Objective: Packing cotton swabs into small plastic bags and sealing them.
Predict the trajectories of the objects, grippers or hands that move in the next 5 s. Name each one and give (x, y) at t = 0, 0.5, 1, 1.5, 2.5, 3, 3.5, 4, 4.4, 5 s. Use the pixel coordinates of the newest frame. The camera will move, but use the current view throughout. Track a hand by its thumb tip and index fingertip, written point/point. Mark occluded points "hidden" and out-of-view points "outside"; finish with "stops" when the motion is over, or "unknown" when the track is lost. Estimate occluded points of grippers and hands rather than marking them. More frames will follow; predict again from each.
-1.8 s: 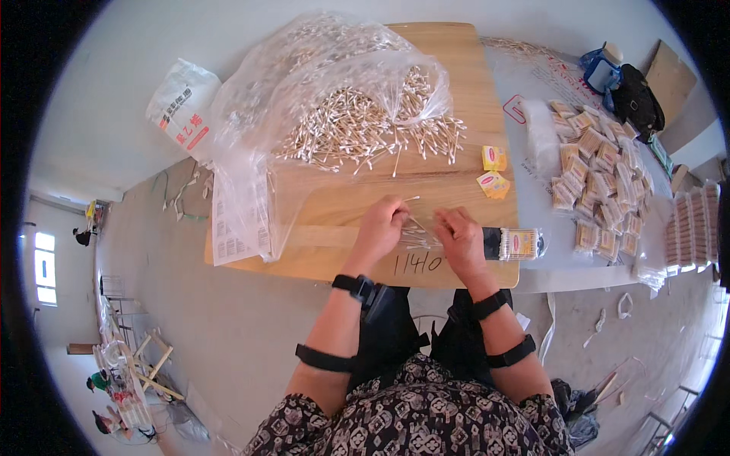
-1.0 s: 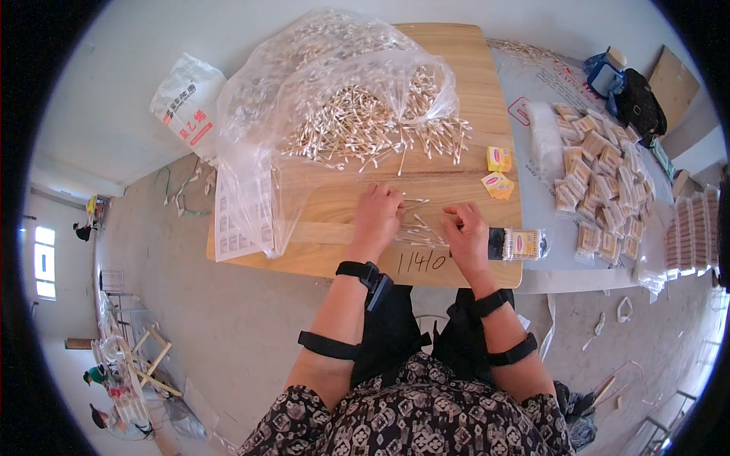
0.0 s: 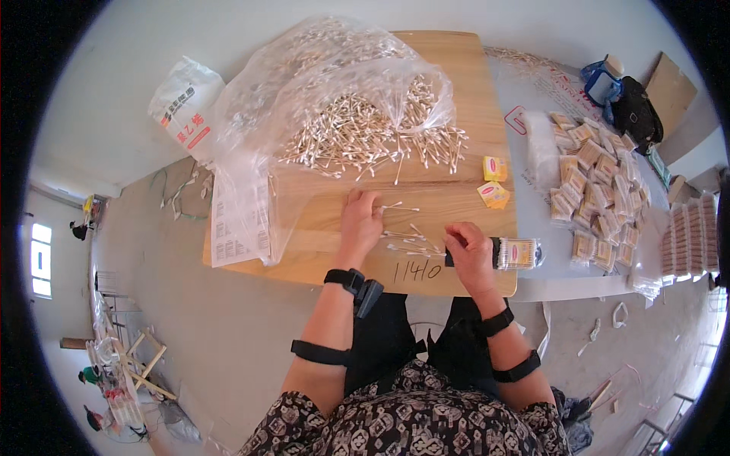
small bunch of cotton swabs: (411, 242) (411, 242) (413, 243) (423, 232) (428, 242) (435, 242) (435, 253) (440, 255) (437, 243) (445, 242)
left hand: (378, 210)/(377, 199) (402, 195)/(397, 194) (400, 227)/(399, 218) (441, 235)/(412, 199) (429, 243)/(412, 208) (437, 259)/(429, 219) (441, 269)/(432, 231) (452, 282)/(444, 238) (429, 235)/(411, 206) (433, 250)/(431, 239)
right hand: (449, 236)/(451, 227) (431, 247)/(431, 243) (434, 245)/(434, 239) (460, 239)/(460, 231) (463, 232)/(457, 218) (449, 280)/(457, 278) (448, 233)/(448, 230) (473, 246)/(470, 237) (473, 240)/(471, 223) (482, 225)/(475, 211)

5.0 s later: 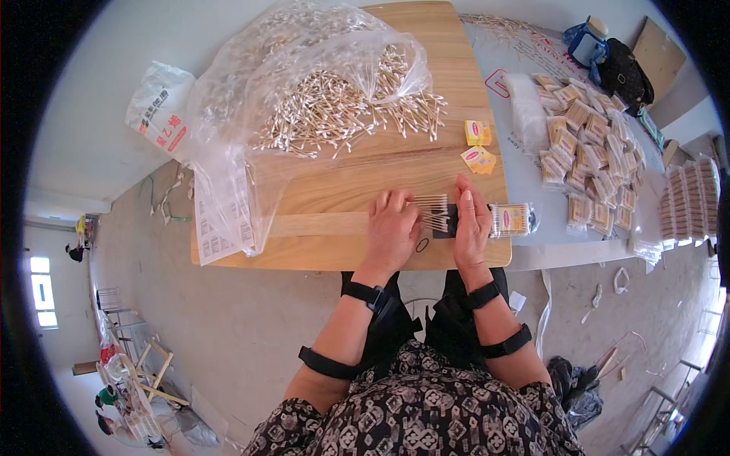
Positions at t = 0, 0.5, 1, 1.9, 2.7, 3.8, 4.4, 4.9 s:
small bunch of cotton swabs: (429, 212) (428, 211) (438, 215) (442, 220) stops
left hand: (418, 222)/(416, 211) (413, 191)/(412, 187) (416, 199)/(410, 179) (443, 245)/(430, 200) (441, 248)/(431, 204) unknown
right hand: (468, 191)/(460, 178) (465, 194)/(457, 181) (465, 192)/(457, 177) (477, 193)/(464, 179) (435, 254)/(447, 214) (457, 228)/(459, 225) (457, 221)/(462, 212) (460, 233)/(466, 208)

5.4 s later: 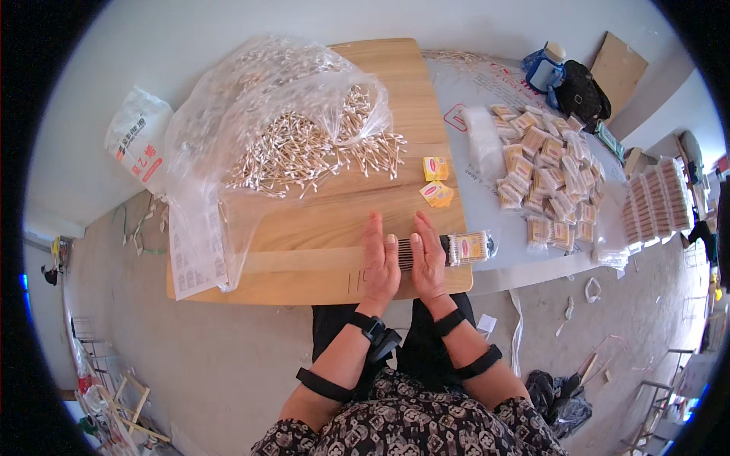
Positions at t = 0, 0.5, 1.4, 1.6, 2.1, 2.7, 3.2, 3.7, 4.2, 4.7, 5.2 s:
small bunch of cotton swabs: (405, 253) (410, 250) (413, 252) (420, 251) (437, 249) (436, 250) (452, 248) (446, 248) hidden hidden hidden
small yellow-labeled bag of swabs: (470, 246) (470, 246) (470, 246) (470, 246) (469, 246) (469, 245) (468, 246) (470, 245) (476, 244) (482, 244) (485, 244)
left hand: (393, 240)/(376, 215) (407, 252)/(396, 222) (419, 281)/(404, 239) unknown
right hand: (414, 237)/(416, 219) (417, 251)/(419, 225) (415, 282)/(421, 241) (434, 272)/(444, 232) unknown

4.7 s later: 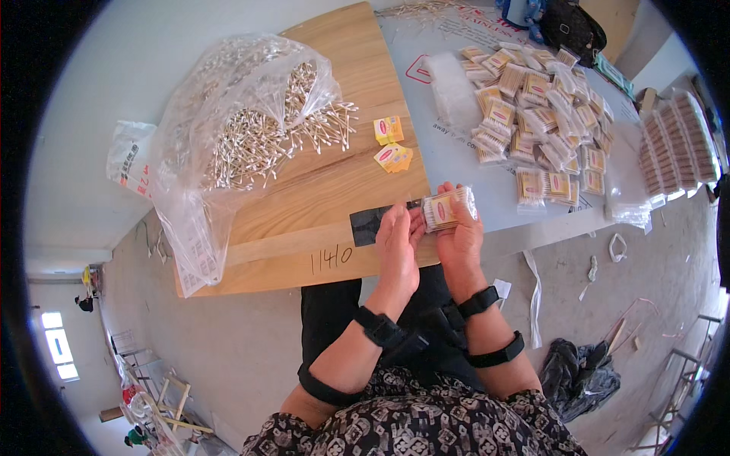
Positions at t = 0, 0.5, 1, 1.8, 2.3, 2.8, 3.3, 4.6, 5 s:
small yellow-labeled bag of swabs: (446, 209) (451, 208) (458, 206) (460, 204) (468, 204) (493, 213) (446, 243) (350, 252) (350, 253)
left hand: (397, 207)/(407, 202) (391, 199)/(413, 199) (397, 190)/(422, 193) (401, 194)/(416, 190) (413, 192)/(431, 195) (460, 219)/(473, 194) (423, 252)/(437, 237) (359, 235)/(357, 234) (368, 241)/(364, 235)
right hand: (450, 198)/(455, 185) (449, 199)/(455, 185) (450, 196)/(454, 182) (459, 194)/(460, 179) (466, 191)/(464, 179) (496, 204)/(487, 198) (466, 215)/(441, 215) (380, 235)/(382, 231) (382, 241)/(380, 235)

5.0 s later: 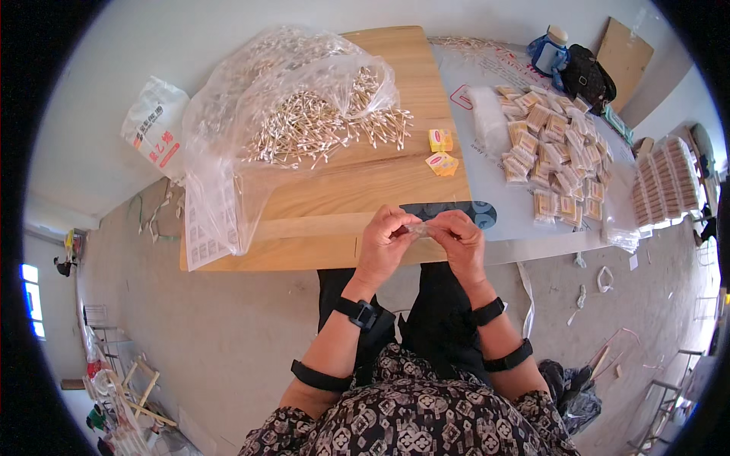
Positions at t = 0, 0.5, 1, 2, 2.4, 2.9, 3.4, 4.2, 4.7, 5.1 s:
small yellow-labeled bag of swabs: (417, 229) (423, 231) (425, 243) (427, 237) (423, 237) (421, 236) (431, 238) (431, 237) (400, 245) (404, 252)
left hand: (416, 231)/(414, 224) (421, 227)/(416, 226) (417, 234)/(408, 236) (406, 233)/(406, 228) (407, 234)/(407, 229) (401, 236)/(401, 229) (423, 237)/(423, 231) (421, 235)/(423, 230) (379, 251)/(377, 247) (384, 276)/(382, 270)
right hand: (429, 231)/(429, 226) (428, 228)/(430, 226) (428, 231)/(435, 232) (429, 231)/(434, 229) (427, 234)/(431, 231) (462, 235)/(465, 230) (438, 235)/(443, 234) (435, 234)/(437, 233) (419, 252)/(422, 252) (410, 273)/(408, 275)

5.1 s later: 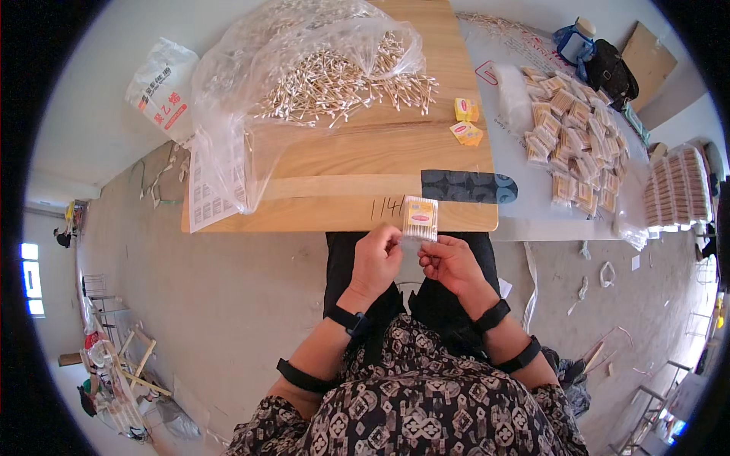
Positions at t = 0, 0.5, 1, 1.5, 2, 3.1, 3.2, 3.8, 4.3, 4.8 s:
small yellow-labeled bag of swabs: (420, 220) (422, 218) (417, 217) (411, 237) (421, 223) (559, 130) stops
empty clear plastic bag: hidden hidden hidden hidden hidden hidden hidden hidden (519, 130) (535, 126)
left hand: (399, 244)/(398, 237) (421, 237)/(419, 240) (406, 237)/(401, 241) (426, 249)/(427, 232) (433, 251)/(432, 237) (403, 197)/(398, 195) (403, 194)/(399, 192) (403, 178)/(399, 176) stops
right hand: (426, 242)/(423, 244) (424, 244)/(426, 245) (435, 239)/(437, 245) (425, 254)/(425, 251) (428, 251)/(423, 244) (560, 166)/(556, 166) (532, 171)/(529, 170) (523, 161)/(526, 158) (513, 144)/(514, 140) (539, 122)/(536, 127)

